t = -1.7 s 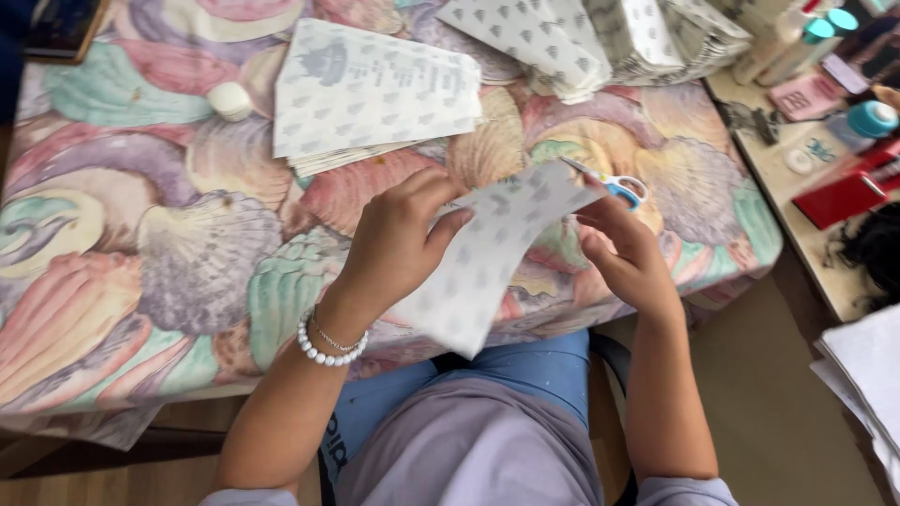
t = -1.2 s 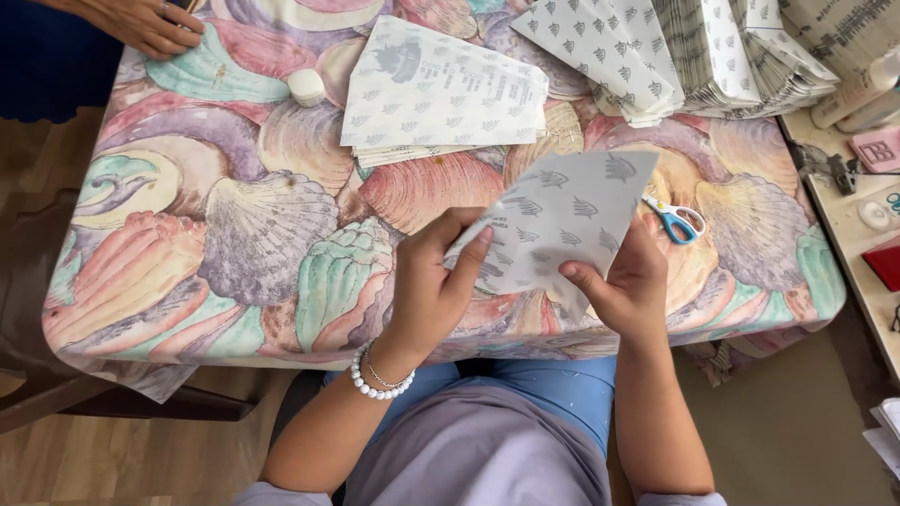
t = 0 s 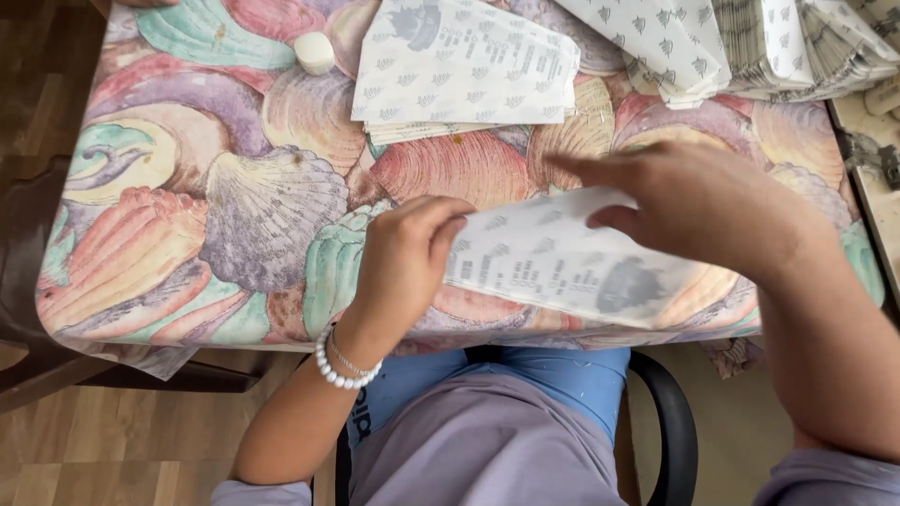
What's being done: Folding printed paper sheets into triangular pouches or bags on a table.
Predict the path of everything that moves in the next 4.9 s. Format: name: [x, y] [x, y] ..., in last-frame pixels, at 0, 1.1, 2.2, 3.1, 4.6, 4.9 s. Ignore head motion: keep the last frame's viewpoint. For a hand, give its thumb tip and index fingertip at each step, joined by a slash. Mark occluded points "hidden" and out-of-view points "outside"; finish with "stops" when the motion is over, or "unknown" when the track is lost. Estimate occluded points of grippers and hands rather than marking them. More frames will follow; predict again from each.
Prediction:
white leaf-printed paper sheet: [570, 260] [566, 210] [568, 247] [561, 250] stops
left hand: [460, 221]/[473, 208] [419, 212]/[426, 200] [447, 291]/[461, 292] [449, 295]/[453, 292] [449, 302]/[472, 291] [467, 302]/[475, 300]
right hand: [591, 212]/[538, 163] [621, 220]/[653, 169] [481, 326]/[479, 304] [529, 288]/[521, 287] [629, 282]/[594, 275] [611, 281]/[599, 277]

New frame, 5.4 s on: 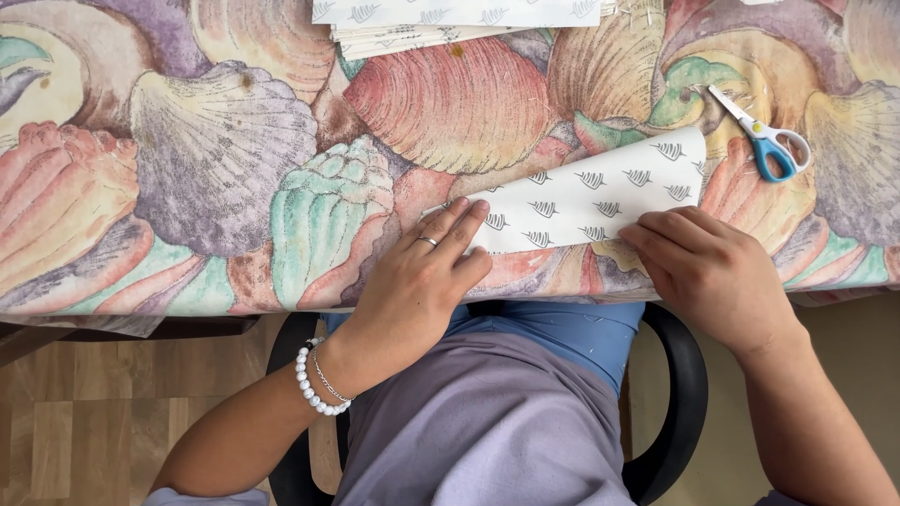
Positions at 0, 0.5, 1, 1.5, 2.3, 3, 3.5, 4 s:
left hand: [458, 264]/[473, 268] [477, 268]/[511, 248] [482, 258]/[492, 258] [471, 254]/[486, 253] [487, 256]/[493, 262] [503, 254]/[506, 252] [492, 256]/[503, 241] [504, 272]/[503, 210]
right hand: [649, 242]/[627, 234] [657, 256]/[575, 236] [595, 251]/[572, 226] [540, 225]/[520, 174] [656, 241]/[623, 231] [677, 239]/[649, 229] [578, 230]/[570, 196] [525, 210]/[516, 183]

